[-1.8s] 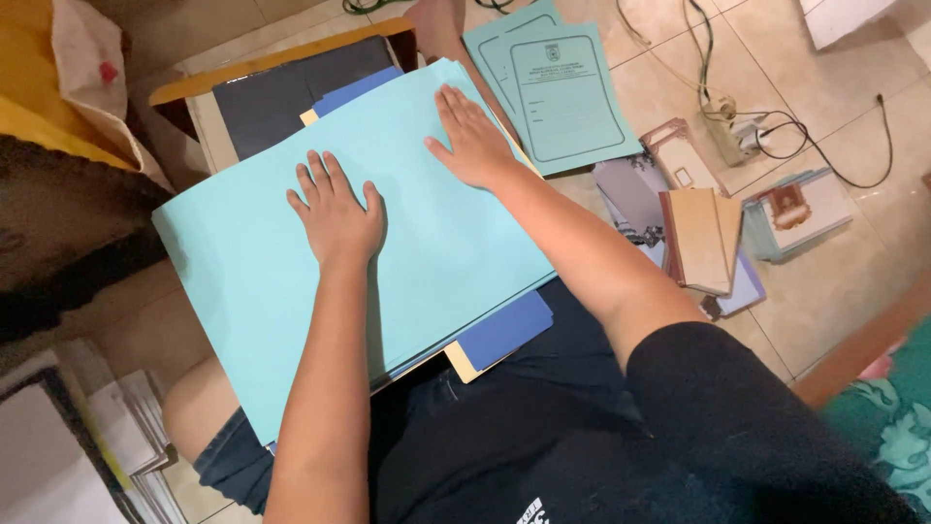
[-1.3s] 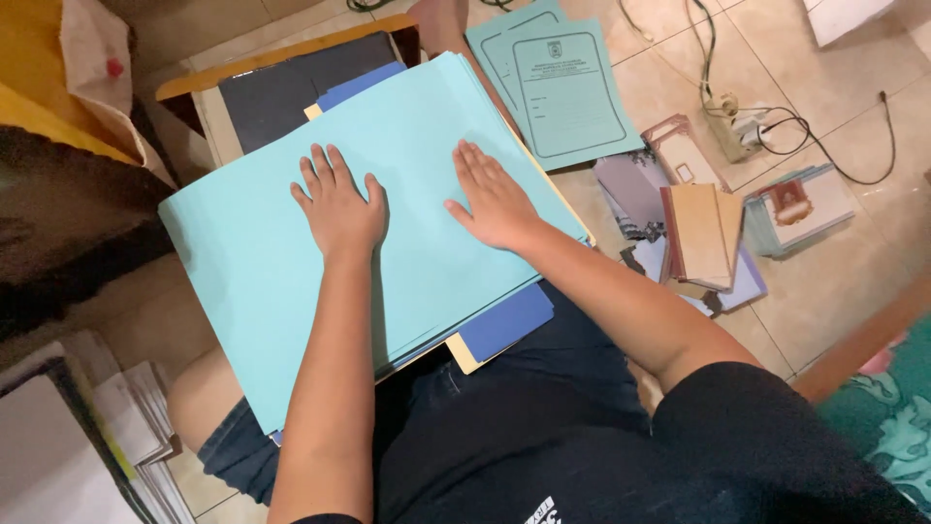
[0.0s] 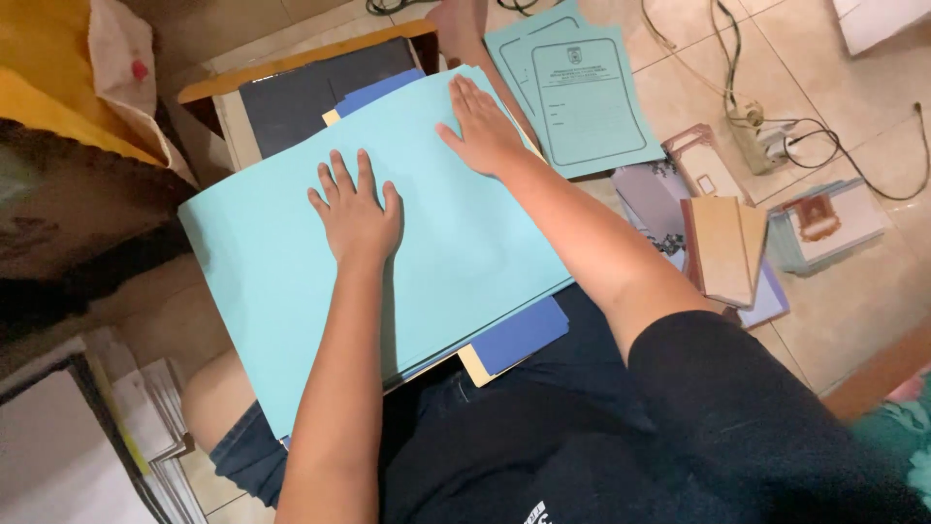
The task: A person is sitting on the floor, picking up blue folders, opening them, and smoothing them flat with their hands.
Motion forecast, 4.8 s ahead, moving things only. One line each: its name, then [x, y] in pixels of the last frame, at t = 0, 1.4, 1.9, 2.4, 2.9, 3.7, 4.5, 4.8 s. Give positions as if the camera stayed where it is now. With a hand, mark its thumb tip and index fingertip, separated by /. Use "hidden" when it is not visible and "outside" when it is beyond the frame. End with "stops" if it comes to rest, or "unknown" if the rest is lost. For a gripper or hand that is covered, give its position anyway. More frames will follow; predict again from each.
right hand: [444, 127]/[455, 83] [462, 205]/[493, 161] [433, 121]/[456, 76] [507, 257]/[520, 204] [398, 142]/[421, 94] [422, 142]/[449, 98] [460, 180]/[480, 132] [508, 261]/[512, 201]

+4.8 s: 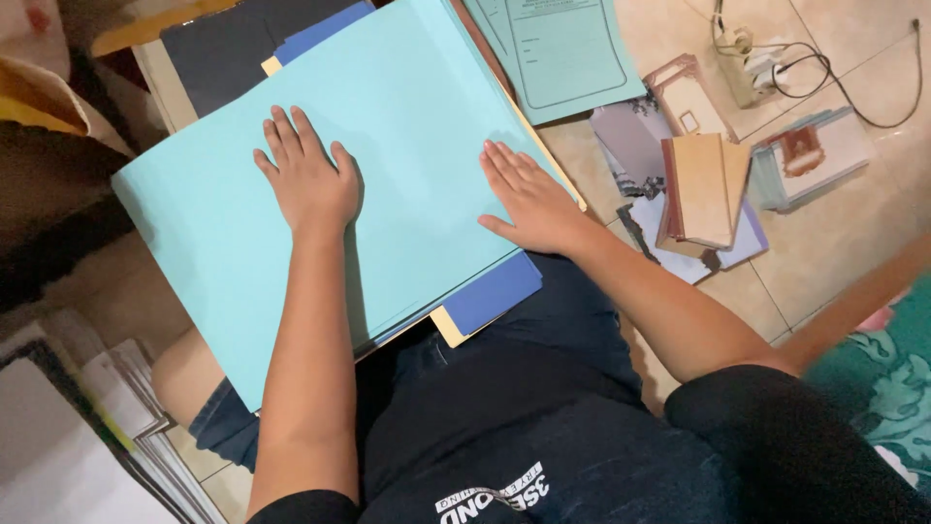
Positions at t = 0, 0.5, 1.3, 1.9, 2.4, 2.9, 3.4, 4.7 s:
light blue printed folder: [567, 47] [564, 35] [562, 29] [412, 113] [379, 111] [403, 153] [405, 156] [347, 195]
left hand: [339, 148]/[298, 116] [340, 145]/[299, 114] [340, 146]/[301, 115] [320, 163]/[323, 129] [312, 198]/[240, 146] [330, 195]/[314, 164] [363, 218]/[325, 170] [312, 205]/[293, 172]
right hand: [480, 220]/[481, 157] [556, 122]/[549, 103] [571, 84]/[569, 80] [448, 225]/[419, 203] [486, 188]/[494, 142] [497, 179]/[499, 130] [499, 172]/[506, 132] [366, 203]/[338, 180]

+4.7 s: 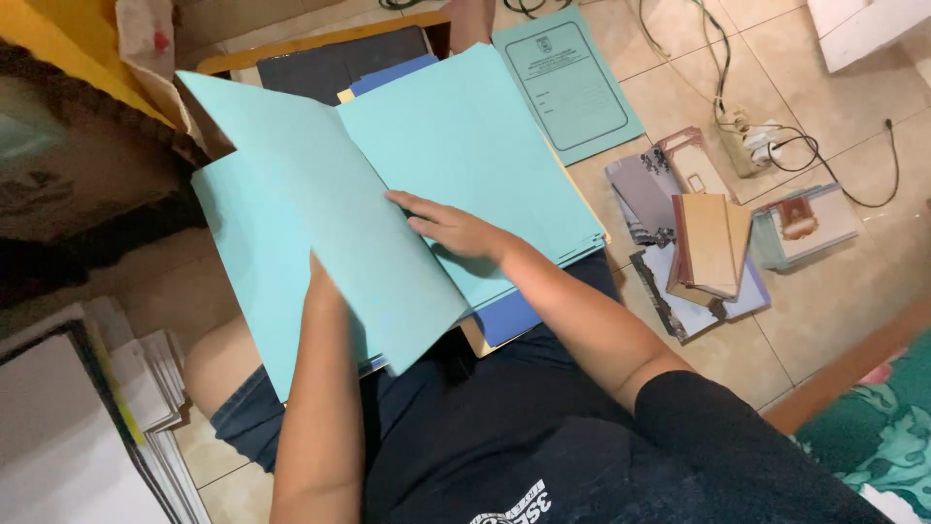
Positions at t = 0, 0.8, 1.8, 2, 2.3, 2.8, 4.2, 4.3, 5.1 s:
left hand: [363, 220]/[348, 190] [394, 230]/[379, 202] [411, 215]/[390, 184] [400, 195]/[378, 165] [386, 156]/[361, 130] [384, 136]/[361, 111] [407, 179]/[388, 147] [417, 180]/[387, 148] [425, 179]/[381, 148]
right hand: [414, 220]/[391, 199] [436, 223]/[397, 206] [426, 229]/[419, 193] [427, 231]/[418, 194] [429, 230]/[421, 194] [430, 231]/[422, 195] [524, 211]/[532, 176] [495, 189]/[507, 150] [442, 108]/[454, 72]

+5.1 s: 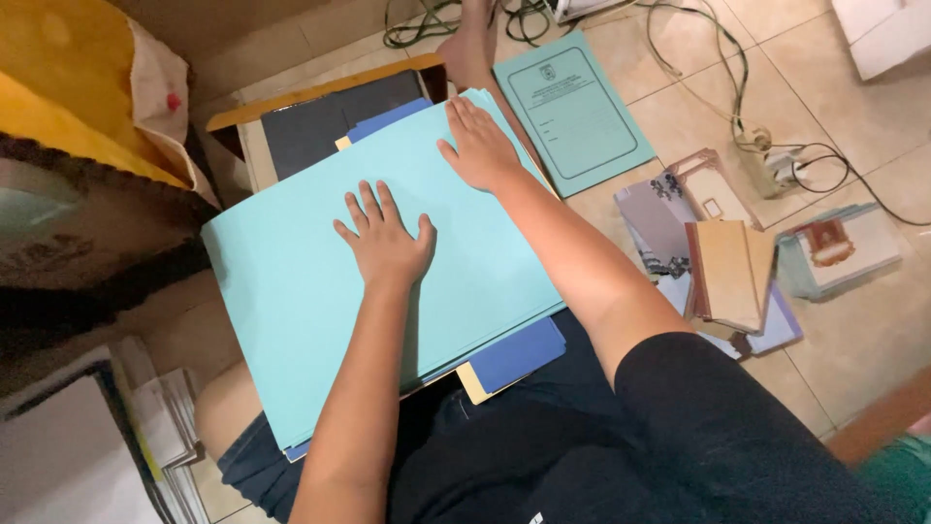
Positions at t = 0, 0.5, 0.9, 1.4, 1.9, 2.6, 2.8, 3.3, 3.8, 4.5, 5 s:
right hand: [440, 143]/[451, 105] [512, 252]/[511, 207] [446, 135]/[446, 101] [506, 256]/[511, 207] [457, 140]/[468, 104] [456, 173]/[470, 134] [445, 145]/[459, 110] [464, 274]/[474, 218] [457, 166]/[468, 123] [431, 156]/[445, 109] [454, 202]/[472, 155]

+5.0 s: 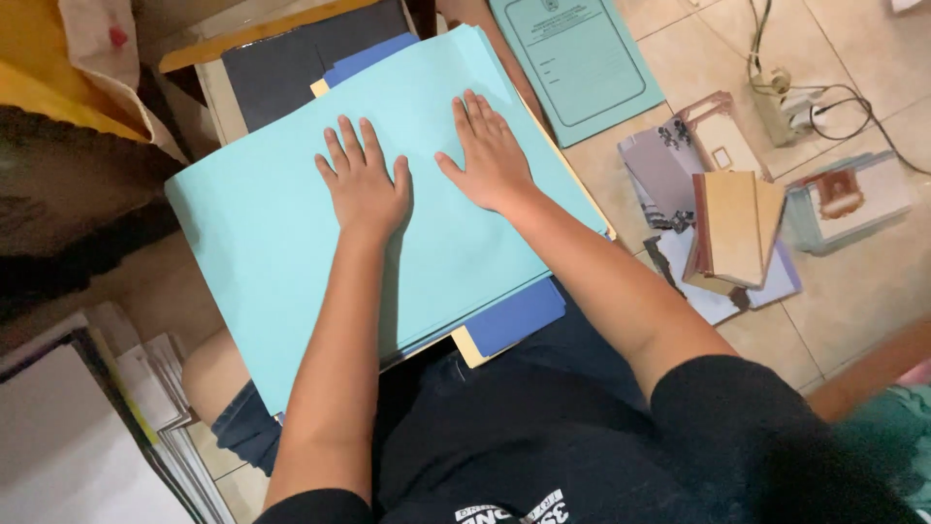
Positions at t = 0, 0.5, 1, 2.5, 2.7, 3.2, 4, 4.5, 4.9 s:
light blue printed folder: [577, 55] [577, 55] [577, 55] [589, 58] [588, 58] [555, 74] [405, 168] [443, 175] [433, 178]
left hand: [398, 159]/[357, 123] [391, 163]/[360, 130] [395, 165]/[362, 131] [391, 163]/[354, 122] [391, 165]/[354, 124] [375, 173]/[371, 154] [359, 190]/[331, 150] [367, 211]/[354, 182] [398, 241]/[363, 189]
right hand: [444, 156]/[463, 102] [472, 199]/[495, 143] [451, 125]/[468, 76] [573, 134]/[571, 114] [581, 126]/[576, 119] [594, 62]/[587, 67] [509, 195]/[511, 177] [538, 187]/[536, 152] [527, 184]/[528, 153]

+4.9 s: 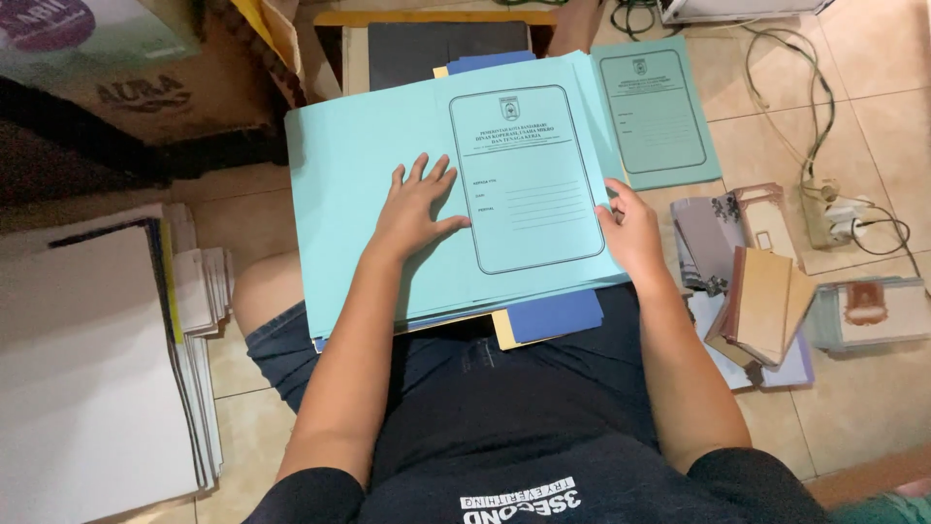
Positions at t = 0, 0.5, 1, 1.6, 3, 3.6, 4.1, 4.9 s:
light blue printed folder: [525, 178] [529, 176] [543, 181] [519, 175] [473, 182] stops
left hand: [472, 225]/[453, 172] [475, 223]/[455, 170] [482, 222]/[459, 172] [449, 205]/[454, 173] [468, 165]/[454, 133] stops
right hand: [599, 211]/[606, 184] [579, 205]/[604, 177] [629, 167]/[630, 148] [486, 221]/[492, 173] [494, 198]/[493, 162] [508, 194]/[515, 161] [606, 265]/[590, 225] [646, 255]/[651, 249]

